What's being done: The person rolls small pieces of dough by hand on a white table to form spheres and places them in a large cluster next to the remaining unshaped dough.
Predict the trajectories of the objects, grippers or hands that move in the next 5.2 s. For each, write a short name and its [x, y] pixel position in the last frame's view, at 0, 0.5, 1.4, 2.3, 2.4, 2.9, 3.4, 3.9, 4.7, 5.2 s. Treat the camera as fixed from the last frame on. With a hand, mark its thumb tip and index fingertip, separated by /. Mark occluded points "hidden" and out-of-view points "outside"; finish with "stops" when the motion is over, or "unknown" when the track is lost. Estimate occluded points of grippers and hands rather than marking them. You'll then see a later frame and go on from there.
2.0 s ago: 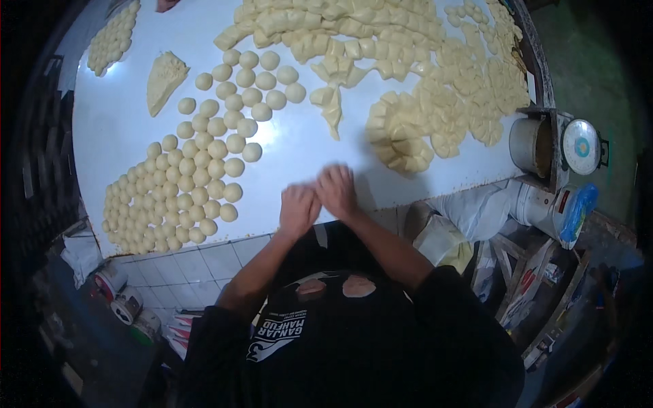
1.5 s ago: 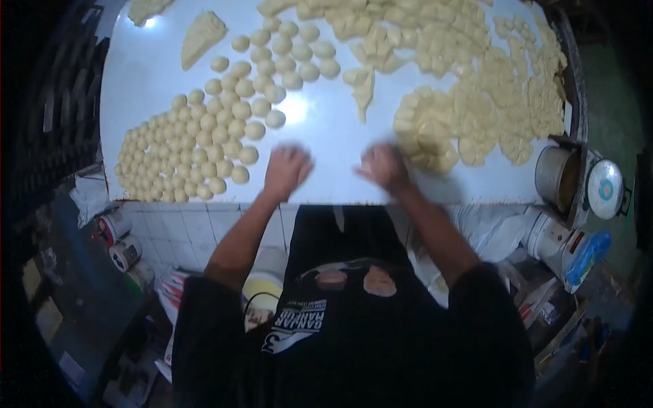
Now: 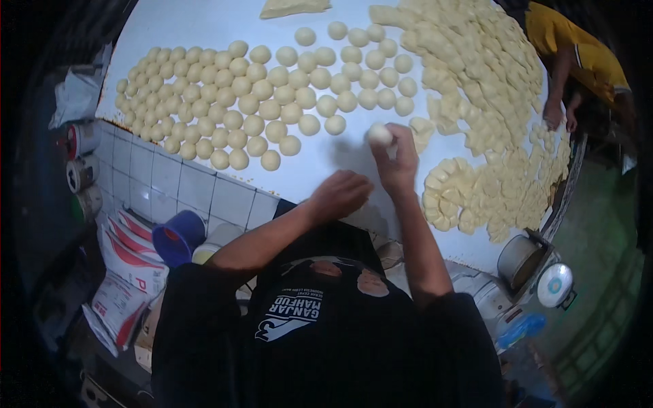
round dough ball: [380, 136] [350, 119] stops
round dough ball: [352, 190] [353, 172] [370, 123] stops
tapered dough piece: [421, 131] [421, 131] [418, 128] [382, 205] [387, 179] [375, 214] [395, 178] [379, 211] [395, 168] [329, 5]
small dough ball: hidden hidden hidden [316, 181] [339, 167] [310, 196] [343, 162] [324, 195] [321, 167] [323, 174]
left hand: [360, 200]/[372, 186] [328, 182]/[324, 160] [342, 187]/[345, 166] [325, 186]/[321, 170] [359, 170]/[353, 162] [326, 210]/[325, 202] [361, 178]/[359, 169] [339, 203]/[335, 198] [335, 174]/[334, 166] [332, 179]/[334, 165]
right hand: [364, 140]/[377, 118] [340, 179]/[350, 177] [400, 145]/[415, 134] [370, 201]/[380, 193] [366, 176]/[377, 173] [359, 206]/[373, 204] [368, 170]/[382, 171] [357, 209]/[368, 205] [384, 165]/[392, 157] [316, 5]/outside

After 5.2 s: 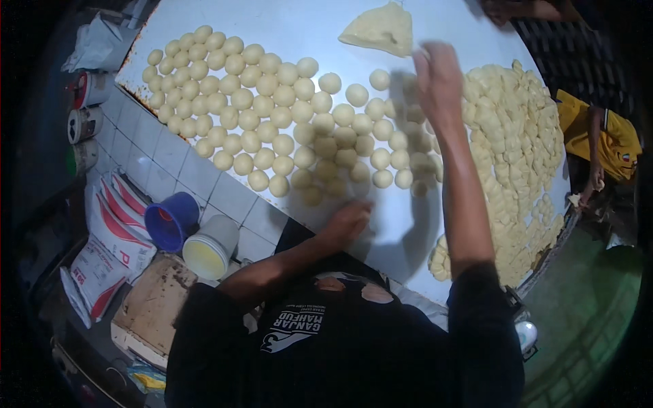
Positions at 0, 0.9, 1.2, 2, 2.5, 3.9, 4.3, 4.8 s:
round dough ball: [404, 178] [404, 178] [404, 178] [404, 178] [419, 183] [401, 178] stops
small dough ball: [358, 214] [374, 222] [375, 218] [355, 223] [392, 239] hidden hidden hidden
round dough ball: hidden [408, 231] [408, 232] [416, 260] [436, 189] stops
round dough ball: hidden hidden hidden hidden hidden [425, 216] [443, 192] [443, 192]
small dough ball: hidden hidden hidden hidden hidden [380, 228] [393, 239] [398, 223]
left hand: [365, 221]/[371, 209] [383, 229]/[382, 225] [386, 223]/[386, 217] [362, 231]/[368, 223] [414, 191]/[425, 181] [380, 234]/[388, 225] [361, 249]/[365, 234] [361, 229]/[371, 215]
right hand: [415, 56]/[418, 40] [387, 227]/[394, 227] [390, 218]/[399, 220] [397, 247]/[409, 240] [381, 235]/[395, 226] [420, 223]/[438, 201] [381, 247]/[385, 236] [381, 220]/[392, 213]

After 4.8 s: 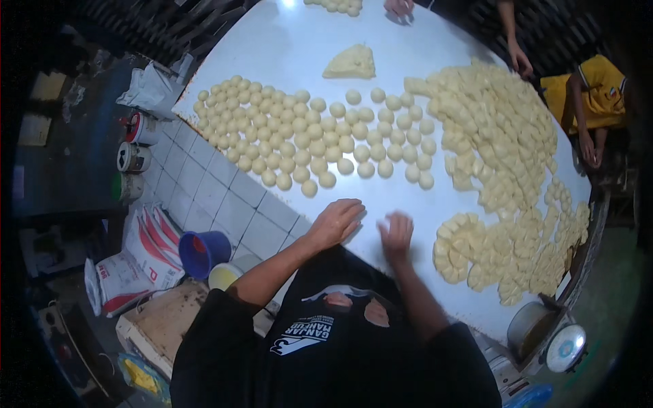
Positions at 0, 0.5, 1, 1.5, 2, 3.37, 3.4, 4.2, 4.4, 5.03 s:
small dough ball: [396, 226] [366, 60] [403, 249] [391, 232] hidden hidden hidden hidden hidden hidden
round dough ball: hidden hidden hidden hidden [458, 171] [396, 242] [393, 256] [412, 243] [391, 249] [401, 240]
round dough ball: hidden hidden hidden hidden hidden [367, 236] [357, 238] [343, 207] [357, 237] [366, 225]
left hand: [354, 224]/[361, 207] [345, 95]/[345, 72] [351, 234]/[363, 218] [359, 236]/[366, 220] [366, 236]/[374, 222] [375, 240]/[375, 233] [368, 252]/[368, 245] [357, 215]/[355, 210] [367, 244]/[364, 241] [375, 231]/[374, 224]
right hand: [379, 225]/[388, 217] [362, 58]/[366, 53] [392, 244]/[396, 240] [378, 225]/[385, 223] [439, 181]/[451, 174] [383, 243]/[392, 243] [383, 245]/[392, 245] [391, 235]/[402, 236] [376, 243]/[384, 239] [391, 235]/[400, 232]

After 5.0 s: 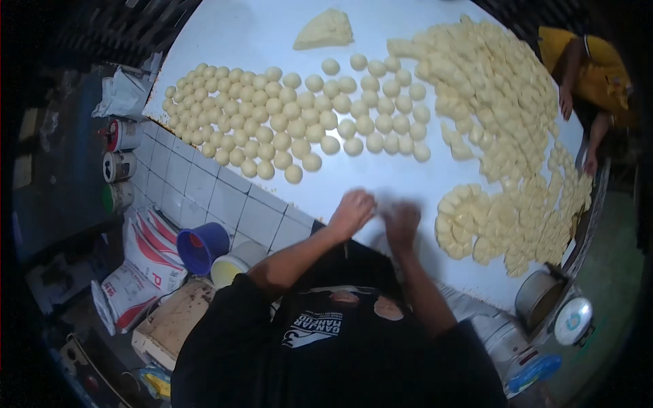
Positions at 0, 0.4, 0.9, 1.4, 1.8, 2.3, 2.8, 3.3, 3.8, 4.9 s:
round dough ball: [399, 216] [361, 63] hidden hidden hidden hidden hidden hidden hidden hidden
round dough ball: [360, 205] [343, 207] [343, 220] [407, 215] [412, 207] [438, 145] [432, 141] stops
small dough ball: hidden hidden hidden [336, 197] [354, 188] [349, 216] [375, 218] [390, 218] [409, 222] [400, 197]
small dough ball: hidden hidden hidden hidden hidden hidden hidden [360, 208] [338, 195] [351, 197]
left hand: [370, 210]/[368, 203] [351, 220]/[356, 208] [347, 235]/[354, 225] [351, 203]/[349, 200] [371, 192]/[367, 185] [351, 227]/[359, 216] [381, 153]/[387, 136] [373, 211]/[371, 208] [353, 206]/[351, 198] [358, 204]/[359, 196]
right hand: [388, 212]/[398, 208] [353, 65]/[358, 60] [380, 202]/[382, 197] [392, 212]/[401, 211] [389, 201]/[401, 203] [434, 153]/[449, 140] [365, 216]/[373, 206] [377, 215]/[384, 213] [390, 221]/[398, 219] [396, 204]/[400, 179]

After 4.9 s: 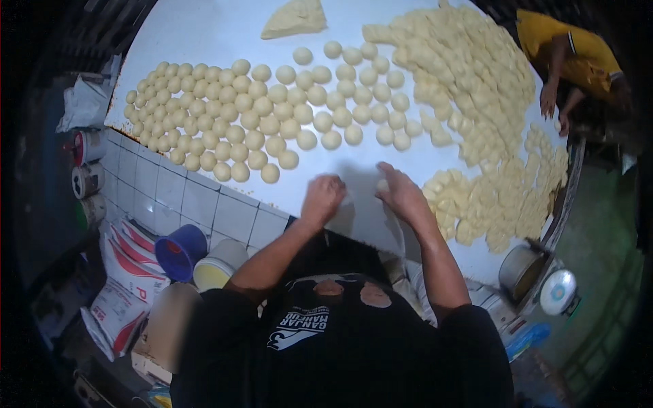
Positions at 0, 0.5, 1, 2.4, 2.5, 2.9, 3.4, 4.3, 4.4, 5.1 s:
small dough ball: [384, 187] [370, 105] hidden hidden hidden hidden hidden hidden hidden hidden
small dough ball: [333, 188] [365, 212] [367, 206] [348, 79] hidden hidden hidden hidden hidden hidden
elongated dough piece: [436, 130] [436, 130] [436, 130] [436, 130] [436, 130] [436, 130] [436, 130] [442, 132] [439, 132] [390, 199]
left hand: [340, 195]/[340, 186] [360, 226]/[363, 202] [323, 229]/[320, 211] [329, 211]/[336, 200] [329, 207]/[336, 197] [320, 209]/[322, 195] [309, 239]/[308, 225] [336, 214]/[339, 197] [352, 218]/[355, 201] [346, 190]/[350, 190]
right hand: [379, 194]/[383, 168] [354, 108]/[359, 109] [351, 213]/[357, 207] [337, 87]/[346, 91] [353, 179]/[361, 181] [344, 212]/[353, 209] [359, 171]/[367, 170] [440, 140]/[460, 135] [430, 146]/[446, 142] [390, 203]/[389, 187]

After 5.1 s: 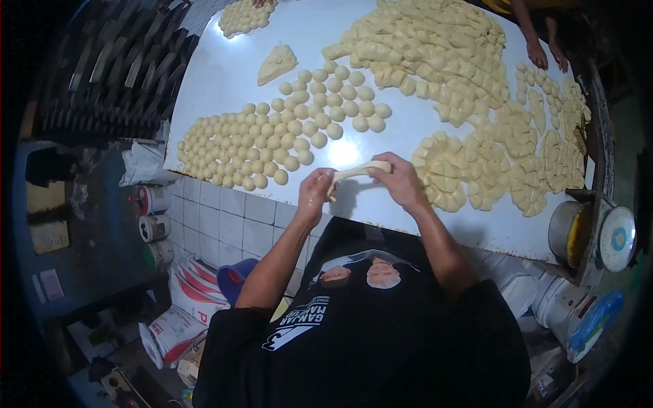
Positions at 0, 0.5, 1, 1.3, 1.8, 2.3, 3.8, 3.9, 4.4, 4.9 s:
elongated dough piece: [365, 168] [384, 197] [373, 211] [375, 199] [392, 200] [378, 197] [389, 171] [387, 190] [296, 64] hidden
small dough piece: [331, 187] [342, 175] [335, 211] [345, 205] [325, 184] [350, 203] [333, 181] [341, 195] [344, 203] [347, 213]
left hand: [330, 172]/[338, 175] [360, 183]/[362, 167] [348, 218]/[348, 213] [360, 209]/[357, 207] [343, 191]/[339, 184] [364, 206]/[362, 200] [352, 183]/[347, 178] [355, 198]/[351, 189] [350, 214]/[355, 201] [350, 222]/[355, 211]
right hand: [369, 173]/[370, 163] [383, 186]/[390, 181] [361, 208]/[370, 203] [363, 197]/[373, 194] [381, 203]/[389, 197] [369, 195]/[379, 193] [373, 174]/[381, 170] [372, 192]/[379, 186] [298, 65]/[298, 59] [368, 185]/[370, 178]

